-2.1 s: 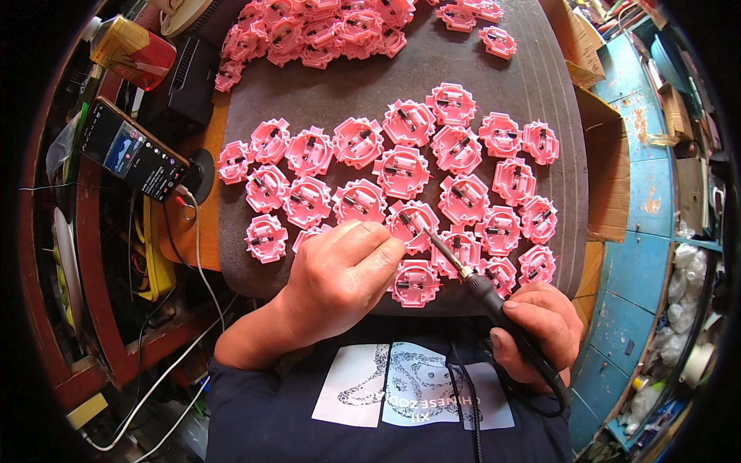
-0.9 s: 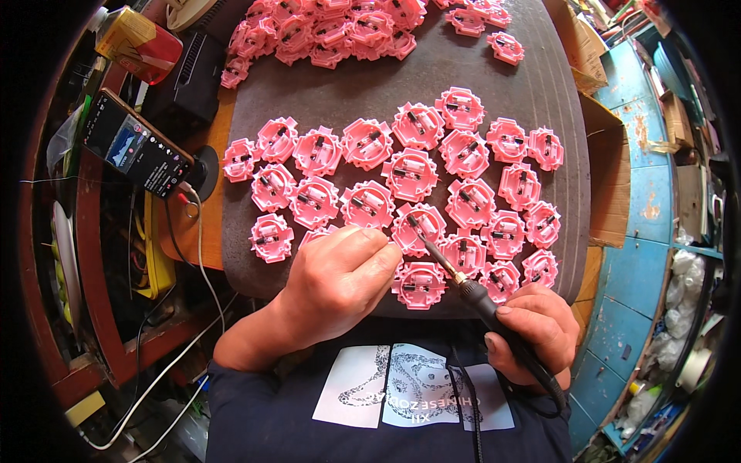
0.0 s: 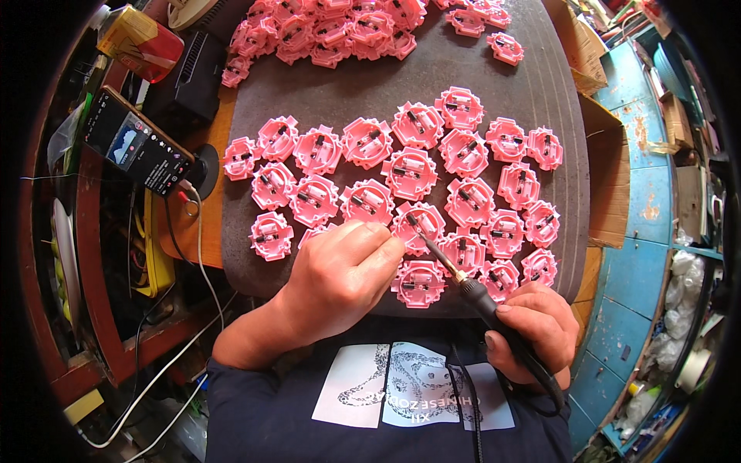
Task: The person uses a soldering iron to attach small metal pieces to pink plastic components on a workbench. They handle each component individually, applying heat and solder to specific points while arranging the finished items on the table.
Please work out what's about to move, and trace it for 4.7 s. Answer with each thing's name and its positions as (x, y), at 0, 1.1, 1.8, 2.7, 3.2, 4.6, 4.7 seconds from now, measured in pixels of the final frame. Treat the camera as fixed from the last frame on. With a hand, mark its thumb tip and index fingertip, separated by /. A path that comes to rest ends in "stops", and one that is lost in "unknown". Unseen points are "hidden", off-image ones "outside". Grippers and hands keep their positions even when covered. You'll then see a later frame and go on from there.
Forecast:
black soldering iron: (479, 299) (481, 285) (484, 285) (485, 288) (424, 310) (404, 307) (404, 306)
thin solder wire: (410, 238) (412, 225) (416, 221) (369, 255) (314, 273) (329, 259) (329, 259)
left hand: (389, 259)/(399, 246) (391, 247)/(404, 230) (393, 244)/(405, 227) (351, 264)/(352, 254) (308, 284)/(300, 274) (321, 276)/(320, 264) (321, 276)/(320, 263)
right hand: (477, 331)/(498, 306) (476, 322)/(499, 295) (481, 320)/(504, 294) (481, 318)/(505, 294) (429, 352)/(441, 327) (412, 345)/(415, 318) (412, 345)/(415, 317)

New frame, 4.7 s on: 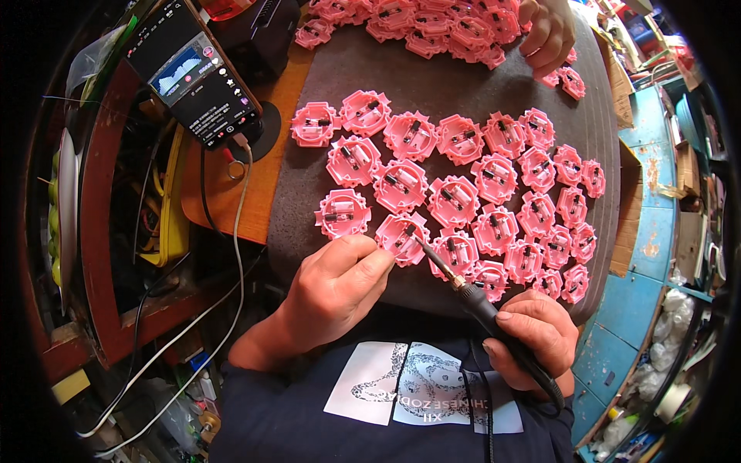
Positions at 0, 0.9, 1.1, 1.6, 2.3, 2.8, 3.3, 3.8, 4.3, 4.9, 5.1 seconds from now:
black soldering iron: (478, 303) (479, 304) (484, 303) (472, 302) (462, 305) (476, 308) (472, 315) (470, 313) (474, 308) (426, 283) (419, 282)
thin solder wire: (399, 249) (387, 260) (385, 259) (386, 254) (387, 253) (384, 258) (396, 262) (397, 260) (360, 254) (341, 232) (342, 232)
left hand: (383, 265)/(394, 252) (373, 269)/(376, 262) (373, 269)/(377, 259) (372, 266)/(376, 256) (373, 268)/(377, 257) (372, 270)/(374, 260) (379, 277)/(382, 266) (381, 276)/(385, 262) (348, 265)/(341, 259) (334, 249)/(330, 232) (336, 250)/(332, 233)
right hand: (475, 342)/(496, 313) (476, 341)/(498, 314) (478, 342)/(501, 315) (468, 343)/(489, 314) (459, 345)/(479, 316) (473, 349)/(493, 321) (473, 350)/(490, 324) (471, 348)/(488, 322) (468, 349)/(490, 323) (440, 327)/(447, 298) (435, 324)/(439, 297)

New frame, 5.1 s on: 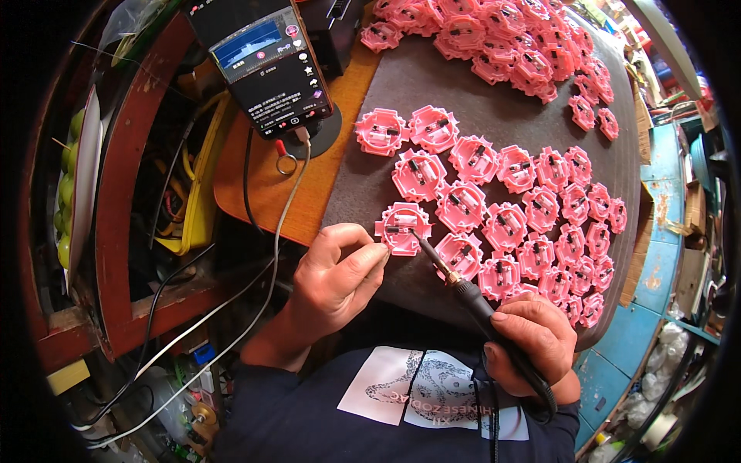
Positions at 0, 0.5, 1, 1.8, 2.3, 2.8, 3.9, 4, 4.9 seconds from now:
black soldering iron: (472, 300) (470, 299) (468, 299) (473, 290) (471, 289) (469, 290) (457, 288) (456, 288) (473, 329)
thin solder wire: (394, 243) (398, 243) (400, 241) (406, 226) (405, 227) (384, 233) (395, 225) (395, 225) (442, 370)
left hand: (383, 260)/(387, 244) (384, 260)/(388, 243) (387, 258)/(392, 241) (390, 246)/(394, 228) (391, 242)/(399, 227) (373, 243)/(371, 231) (384, 237)/(388, 224) (384, 238)/(387, 225) (427, 362)/(429, 367)
right hand: (480, 339)/(493, 315) (476, 338)/(489, 314) (476, 338)/(489, 314) (479, 330)/(496, 303) (477, 329)/(494, 302) (473, 333)/(492, 305) (463, 330)/(479, 304) (462, 331)/(478, 305) (431, 399)/(458, 362)

